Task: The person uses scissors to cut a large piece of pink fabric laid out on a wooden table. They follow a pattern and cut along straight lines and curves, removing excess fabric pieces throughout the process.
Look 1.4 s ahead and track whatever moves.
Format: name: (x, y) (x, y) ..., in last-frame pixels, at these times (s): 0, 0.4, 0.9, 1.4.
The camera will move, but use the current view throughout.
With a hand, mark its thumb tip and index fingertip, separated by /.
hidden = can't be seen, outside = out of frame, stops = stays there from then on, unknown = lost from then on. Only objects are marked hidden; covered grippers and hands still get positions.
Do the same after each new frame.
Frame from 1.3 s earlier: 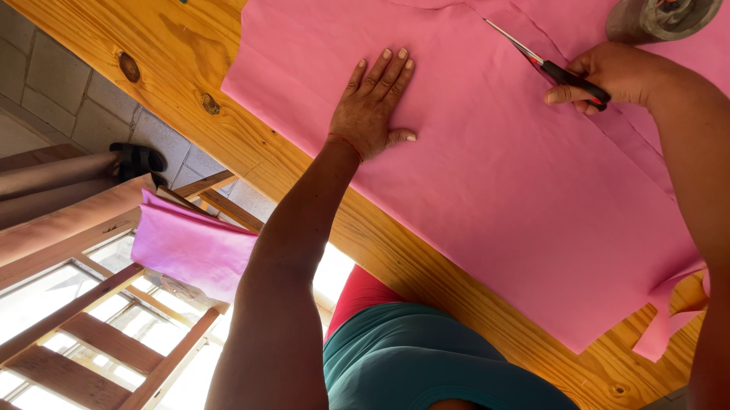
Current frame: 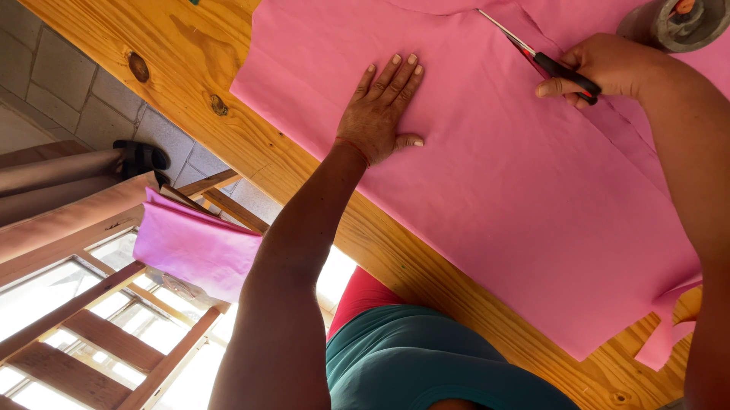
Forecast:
right hand: (534, 94)/(570, 103) (535, 91)/(569, 99) (531, 86)/(563, 94) (526, 83)/(556, 90)

